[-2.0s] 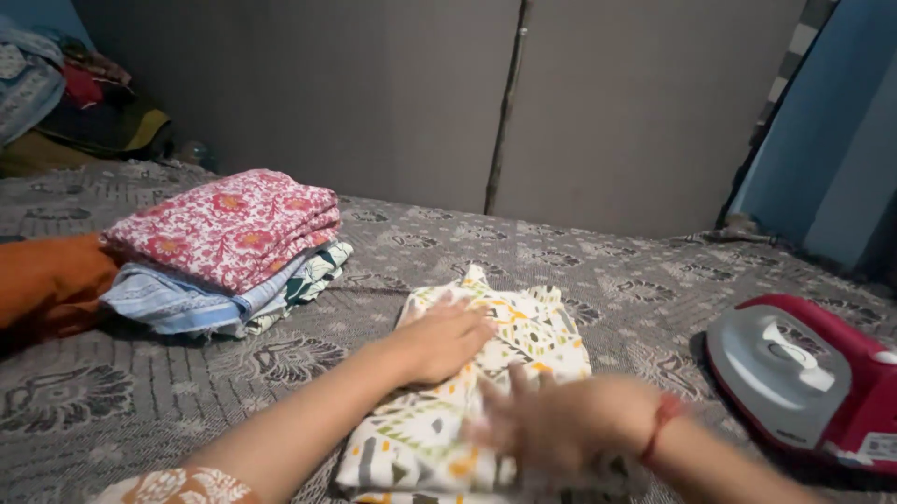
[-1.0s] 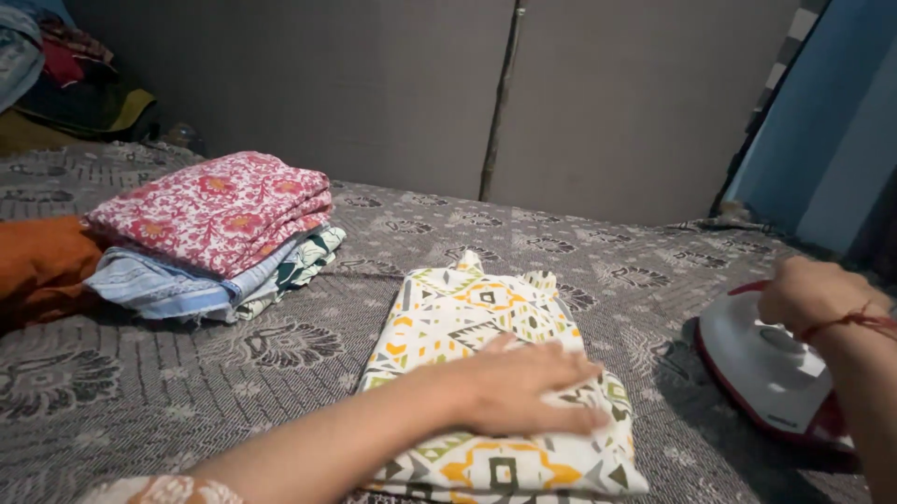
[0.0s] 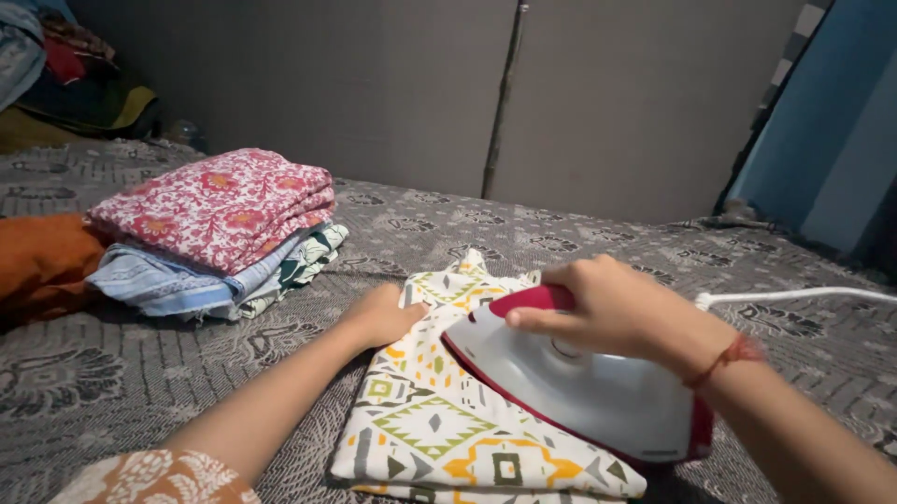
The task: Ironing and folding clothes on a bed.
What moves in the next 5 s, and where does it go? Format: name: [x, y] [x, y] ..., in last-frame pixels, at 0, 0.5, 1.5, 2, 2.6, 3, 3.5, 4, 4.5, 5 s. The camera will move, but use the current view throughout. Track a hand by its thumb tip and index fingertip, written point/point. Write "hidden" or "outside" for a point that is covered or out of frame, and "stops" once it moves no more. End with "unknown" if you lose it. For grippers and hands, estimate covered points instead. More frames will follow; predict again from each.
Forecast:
white geometric-print garment: [474, 385] [472, 387] [479, 380] [475, 377] [489, 383] [471, 394] [473, 363] [469, 374] [455, 373] [472, 382]
red and white iron: [582, 375] [594, 377] [606, 375] [610, 379] [542, 327] [544, 356] [612, 380] [584, 374] [557, 367] [598, 374]
left hand: [425, 309]/[399, 307] [426, 309]/[402, 309] [412, 312]/[383, 280] [406, 309]/[400, 313] [406, 321]/[405, 308] [422, 312]/[403, 299] stops
right hand: [510, 318]/[564, 313] [521, 326]/[573, 317] [528, 313]/[564, 325] [532, 346]/[555, 320] [478, 282]/[516, 267] [491, 331]/[509, 299] [566, 370]/[584, 357] [517, 364]/[534, 332] [487, 350]/[519, 326] [524, 316]/[582, 316]

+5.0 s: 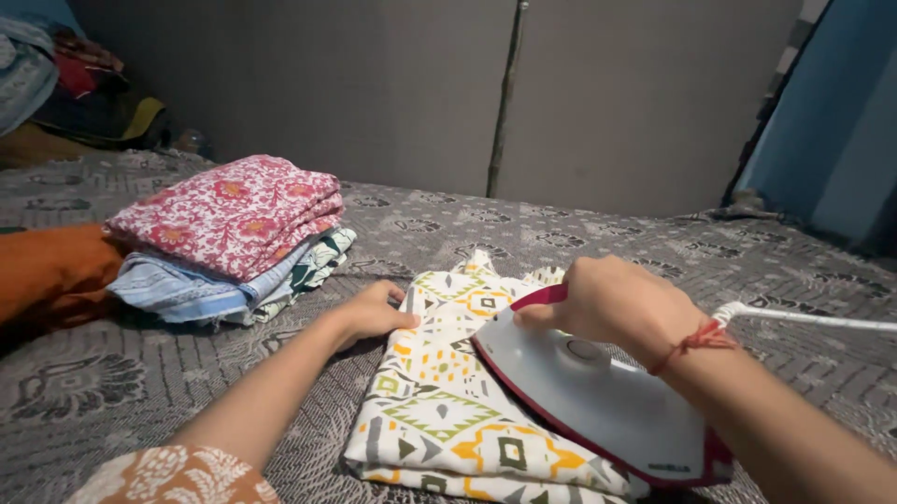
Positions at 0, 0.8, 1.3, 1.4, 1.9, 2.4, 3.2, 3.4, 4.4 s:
white geometric-print garment: [474, 389] [496, 372] [492, 376] [493, 380] [490, 373] [491, 368] [453, 365] [428, 375] [428, 375]
red and white iron: [600, 385] [649, 347] [639, 330] [626, 340] [648, 344] [707, 289] [745, 350] [733, 349] [602, 343]
left hand: [418, 322]/[405, 301] [423, 315]/[408, 287] [518, 351]/[498, 308] [518, 348]/[486, 297] [490, 326]/[440, 292] [458, 314]/[455, 317] [417, 321]/[379, 280] [499, 314]/[458, 250] [586, 337]/[541, 290]
right hand: [521, 326]/[582, 323] [586, 288]/[640, 289] [579, 265]/[626, 265] [563, 276]/[610, 275] [589, 284]/[638, 281] [669, 227]/[713, 250] [686, 288]/[747, 292] [678, 291]/[736, 297] [523, 267]/[563, 280]

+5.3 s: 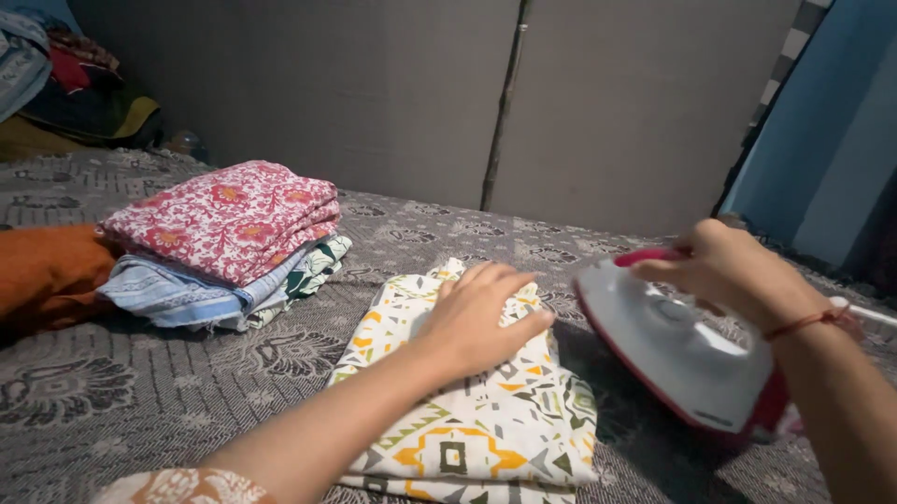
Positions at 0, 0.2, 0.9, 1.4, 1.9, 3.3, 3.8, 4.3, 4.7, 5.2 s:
white geometric-print garment: [469, 389] [467, 392] [447, 384] [451, 379] [457, 383] [474, 348] [493, 350] [526, 247] [496, 323] [491, 386]
red and white iron: [687, 339] [729, 361] [771, 387] stops
left hand: [548, 324]/[530, 281] [530, 366]/[515, 326] [418, 320]/[382, 318] [420, 309]/[421, 321] [423, 315]/[422, 325] [419, 253]/[424, 262] [439, 276]/[443, 243] [429, 238]/[448, 219] [414, 317]/[420, 298] [412, 313]/[411, 293]
right hand: [634, 276]/[669, 288] [678, 293]/[720, 303] [523, 343]/[572, 363] [512, 349]/[534, 349] [514, 353]/[550, 349] [549, 298]/[570, 283] [549, 314]/[546, 268] [583, 271]/[592, 231] [553, 339]/[554, 305] [556, 331]/[567, 313]

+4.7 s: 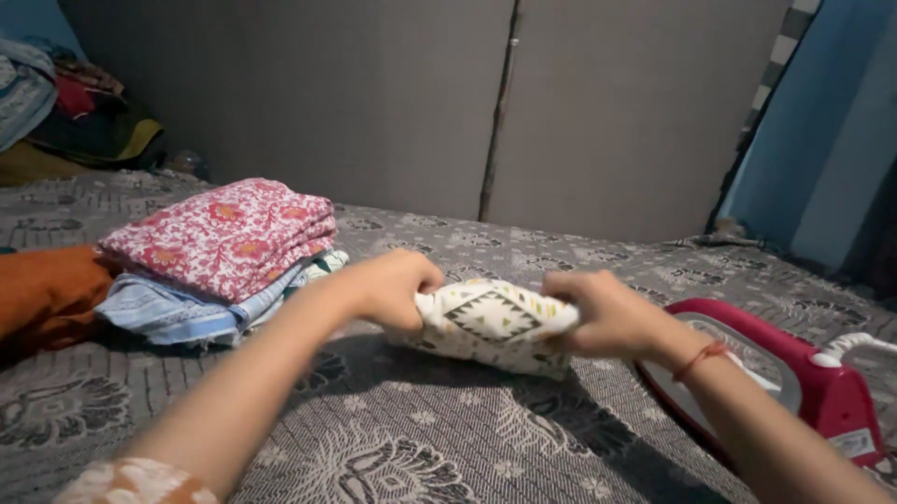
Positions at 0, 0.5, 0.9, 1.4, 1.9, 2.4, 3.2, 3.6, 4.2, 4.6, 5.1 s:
white geometric-print garment: [491, 325] [488, 388] [496, 400] [484, 395] [481, 389] [477, 343] [373, 243] [298, 199] [190, 229] [182, 215] [188, 214]
left hand: [410, 321]/[416, 302] [409, 317]/[408, 298] [502, 358]/[498, 328] [473, 383]/[455, 322] [424, 335]/[415, 339] [428, 271]/[432, 269] [299, 227]/[337, 228] [250, 213]/[292, 193] [190, 247]/[207, 234] [189, 237]/[200, 239] [167, 244]/[91, 218]
right hand: [548, 339]/[548, 305] [551, 331]/[563, 314] [501, 313]/[503, 298] [505, 397]/[534, 347] [512, 375]/[519, 317] [526, 329]/[545, 324] [455, 212]/[436, 215] [402, 215]/[358, 243] [240, 216]/[249, 226] [191, 216]/[206, 167] [188, 273]/[197, 232]

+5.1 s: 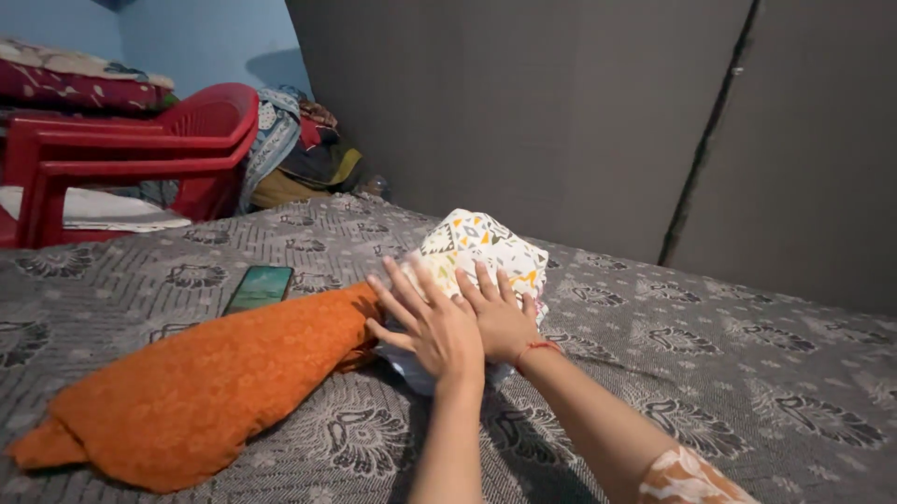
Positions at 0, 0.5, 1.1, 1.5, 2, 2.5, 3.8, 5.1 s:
orange garment: [210, 381] [210, 381] [210, 381] [210, 381] [210, 381] [225, 382] [734, 477] outside
left hand: [451, 288]/[407, 263] [448, 298]/[426, 270] [463, 286]/[422, 260] [551, 359]/[541, 324] [413, 368]/[413, 329] [288, 357]/[279, 318] [648, 353]/[625, 366] outside/[720, 404]
right hand: [453, 312]/[458, 273] [467, 320]/[469, 288] [565, 415]/[554, 360] [613, 450]/[609, 389] [559, 470]/[552, 410] outside/[383, 449] [835, 382]/[804, 398] [827, 422]/[809, 416]

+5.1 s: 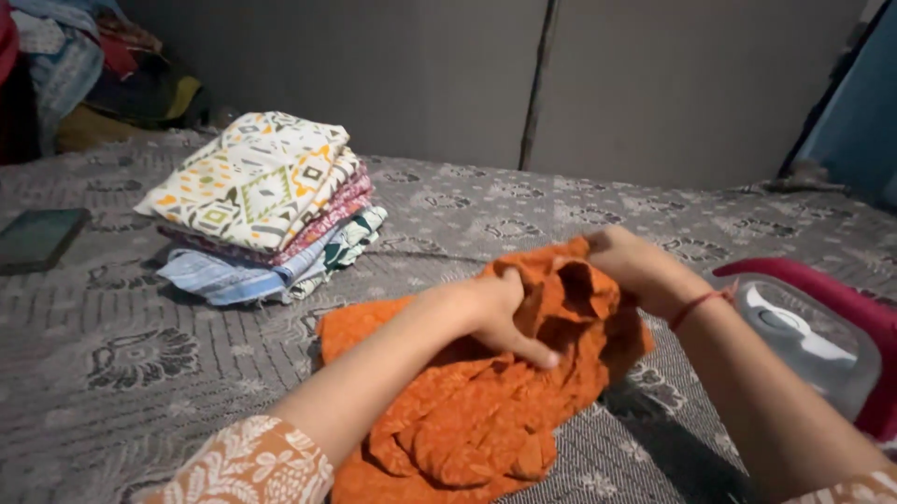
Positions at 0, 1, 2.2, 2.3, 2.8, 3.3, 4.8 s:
orange garment: [484, 378] [490, 374] [512, 328] [510, 324] [490, 281] [563, 346] [498, 335]
left hand: [547, 372]/[500, 277] [560, 227]/[575, 260] [482, 211]/[499, 210] [485, 207]/[497, 210] [458, 217]/[450, 232] [406, 226]/[385, 258] [634, 460]/[558, 358]
right hand: [574, 271]/[566, 271] [580, 227]/[562, 215] [570, 264]/[565, 226] [570, 267]/[570, 225] [634, 266]/[602, 243] [666, 190]/[648, 223] [656, 282]/[637, 268]

